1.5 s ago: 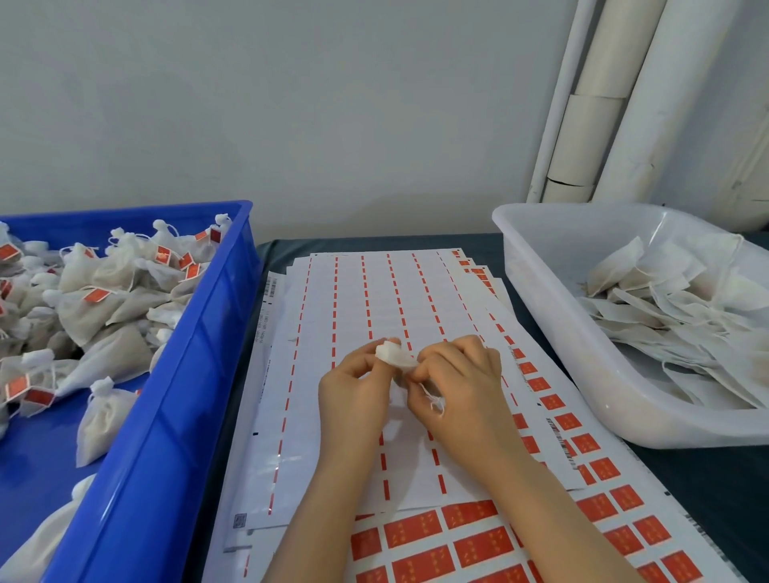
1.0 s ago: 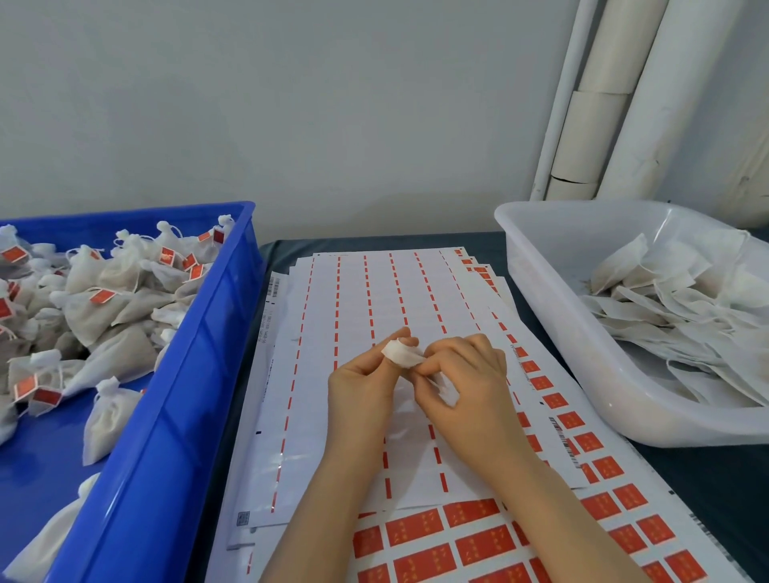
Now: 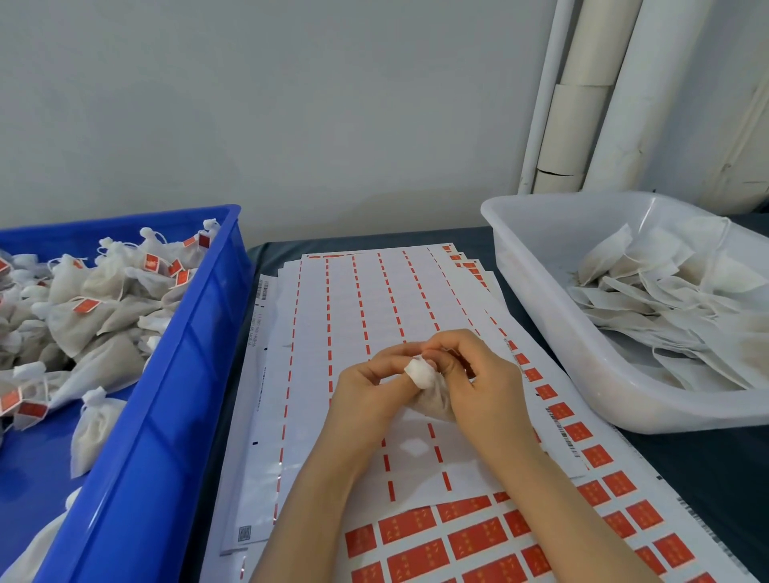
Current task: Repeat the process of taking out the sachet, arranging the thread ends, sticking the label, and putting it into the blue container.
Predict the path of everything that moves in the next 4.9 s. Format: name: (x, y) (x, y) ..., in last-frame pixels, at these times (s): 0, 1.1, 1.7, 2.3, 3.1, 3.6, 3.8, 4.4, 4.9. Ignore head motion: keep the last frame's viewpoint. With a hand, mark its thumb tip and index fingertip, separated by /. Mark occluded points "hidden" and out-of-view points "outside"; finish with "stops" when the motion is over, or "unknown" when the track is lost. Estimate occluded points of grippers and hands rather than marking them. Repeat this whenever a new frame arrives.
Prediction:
white drawstring sachet: (428, 388) (411, 394) (417, 397) (423, 393) (432, 426) (442, 457) (447, 456) stops
left hand: (426, 367)/(441, 361) (396, 337)/(408, 341) (420, 346)/(438, 344) (459, 394)/(436, 339) (446, 368)/(452, 372) (459, 383)/(468, 411) (460, 375)/(471, 379) (444, 361)/(455, 357) (436, 360)/(443, 374)
right hand: (424, 350)/(418, 345) (414, 352)/(411, 356) (433, 337)/(421, 343) (478, 325)/(473, 326) (476, 314)/(460, 313) (471, 316)/(469, 288) (461, 322)/(457, 294) (452, 323)/(447, 293) (482, 353)/(473, 341)

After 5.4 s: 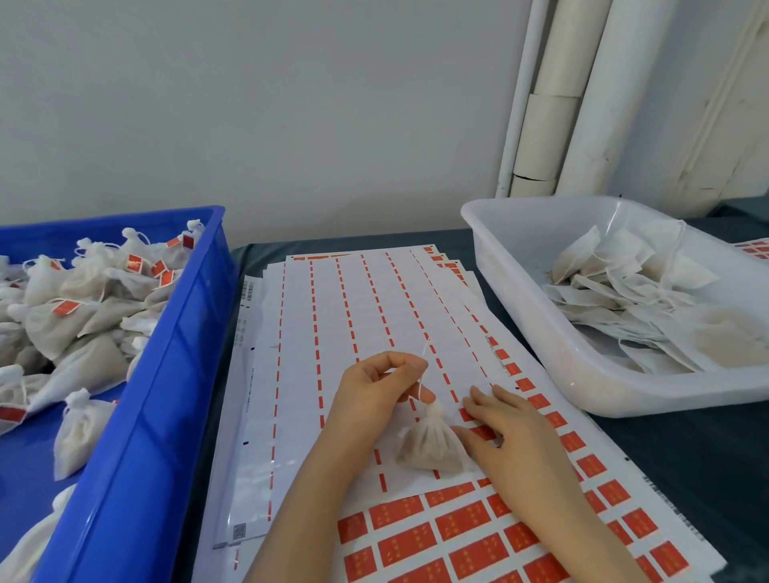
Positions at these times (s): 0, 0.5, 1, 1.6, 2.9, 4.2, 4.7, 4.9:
red sticker label: (469, 412) (469, 412) hidden hidden (458, 292) (449, 302) (478, 287) (488, 301)
left hand: (423, 356)/(432, 369) (434, 371)/(442, 382) (436, 377)/(445, 388) (427, 372)/(439, 384) (404, 348)/(411, 348) (426, 353)/(439, 355) (422, 354)/(435, 360) (410, 349)/(421, 350)
right hand: (449, 416)/(457, 380) (453, 413)/(467, 377) (461, 408)/(465, 386) (470, 402)/(471, 386) (449, 299)/(459, 286) (430, 328)/(475, 272) (466, 304)/(497, 271) (491, 296)/(484, 285)

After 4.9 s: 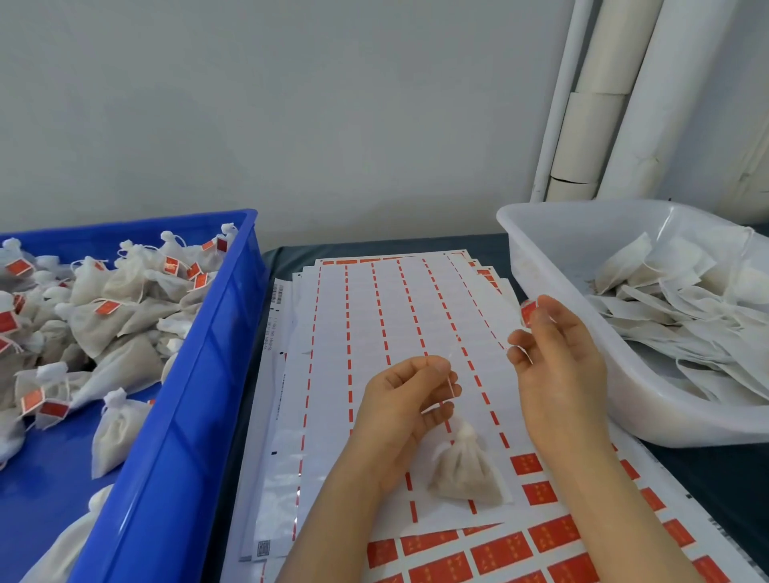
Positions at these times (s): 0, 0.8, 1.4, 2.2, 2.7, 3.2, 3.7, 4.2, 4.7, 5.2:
white drawstring sachet: (465, 469) (462, 463) (459, 463) (459, 462) (454, 459) stops
red sticker label: (530, 314) (444, 352) (436, 355) (471, 335) (425, 361) (434, 357) (446, 345) (447, 363) (441, 355) (441, 362)
left hand: (444, 362)/(456, 364) (436, 357)/(444, 339) (435, 350)/(432, 327) (435, 347)/(424, 327) (428, 344)/(422, 326) (433, 347)/(434, 337) (447, 349)/(442, 327) (446, 349)/(440, 324) (448, 353)/(430, 326) (450, 355)/(417, 309)
right hand: (535, 309)/(527, 297) (455, 345)/(455, 333) (450, 353)/(449, 341) (480, 337)/(476, 327) (432, 352)/(431, 341) (442, 344)/(438, 340) (454, 337)/(455, 334) (452, 339)/(448, 335) (466, 331)/(453, 338) (449, 345)/(446, 343)

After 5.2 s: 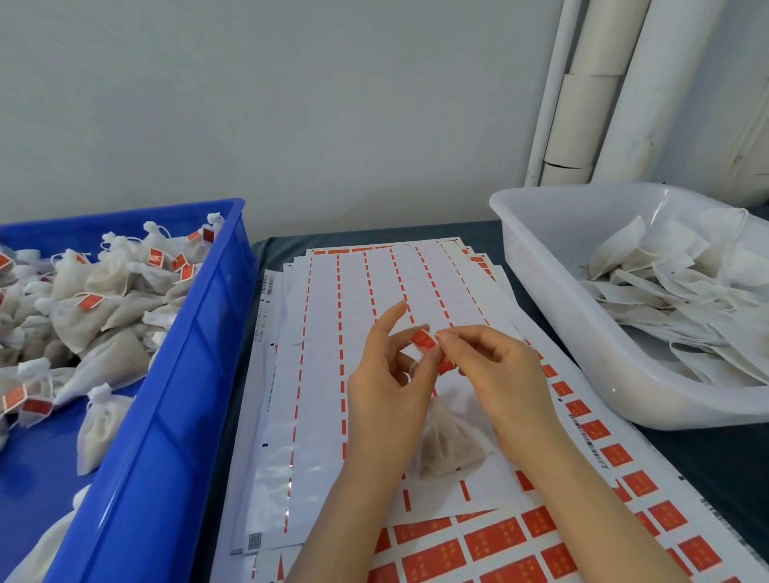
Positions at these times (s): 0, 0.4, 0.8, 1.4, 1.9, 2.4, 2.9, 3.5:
white drawstring sachet: (449, 441) (441, 437) (438, 437) (430, 433) (428, 426) stops
red sticker label: (433, 350) (431, 351) (431, 347) (438, 343) (436, 335) (441, 344) (426, 331) (433, 337)
left hand: (442, 342)/(408, 297) (426, 345)/(398, 348) (428, 352)/(428, 328) (430, 355)/(429, 330) (432, 350)/(428, 321) (433, 341)/(435, 322) (418, 329)/(424, 319) (423, 330)/(430, 325)
right hand: (440, 333)/(437, 330) (443, 329)/(441, 331) (444, 327)/(442, 331) (458, 324)/(451, 324) (448, 324)/(444, 328) (447, 321)/(447, 324) (429, 344)/(428, 309) (437, 332)/(436, 325)

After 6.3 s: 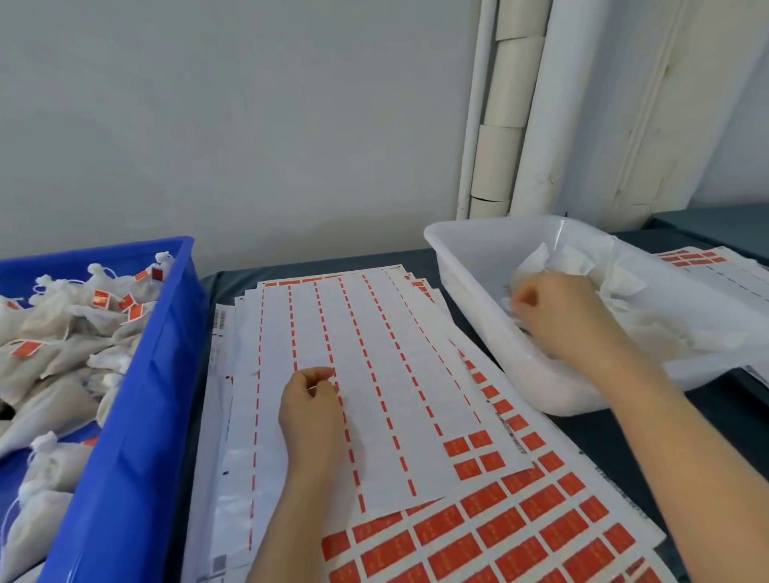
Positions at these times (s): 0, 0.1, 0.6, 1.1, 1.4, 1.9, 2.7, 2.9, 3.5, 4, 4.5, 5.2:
white drawstring sachet: hidden hidden hidden (501, 273) (399, 364) (380, 384) (377, 398) (376, 402) (376, 400) (381, 397) (366, 388) (370, 375)

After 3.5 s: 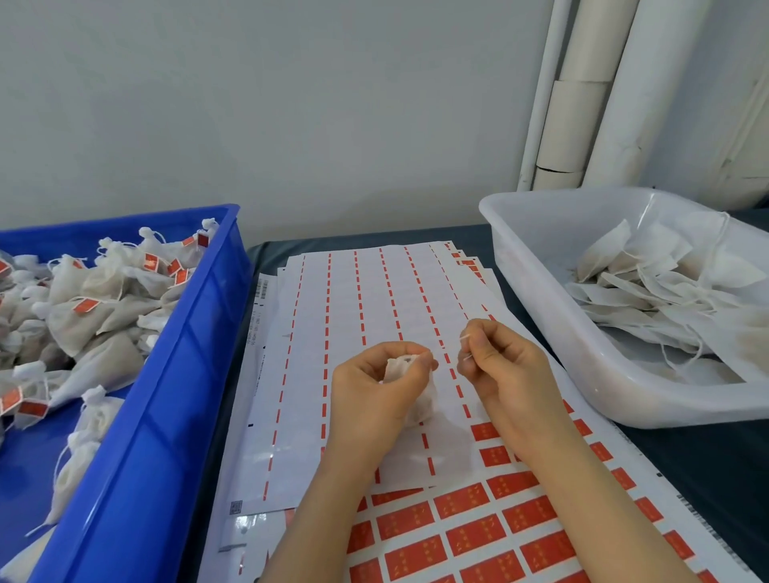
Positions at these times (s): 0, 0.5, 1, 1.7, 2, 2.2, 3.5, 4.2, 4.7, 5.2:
white drawstring sachet: (412, 387) (418, 385) (402, 372) (407, 359) (402, 353) (403, 359) (408, 360) (411, 399) (425, 395) (442, 402)
left hand: (428, 347)/(433, 353) (448, 365)/(444, 353) (428, 363)/(402, 343) (382, 337)/(425, 378) (416, 342)/(414, 357) (411, 356)/(406, 344) (413, 344)/(420, 331) (425, 351)/(441, 340) (420, 353)/(430, 355) (441, 360)/(454, 367)
right hand: (469, 331)/(452, 339) (490, 324)/(475, 328) (457, 337)/(449, 334) (421, 362)/(421, 363) (409, 379)/(410, 384) (410, 382)/(414, 381) (410, 383)/(418, 382) (426, 362)/(424, 357) (434, 363)/(431, 350) (438, 359)/(436, 343)

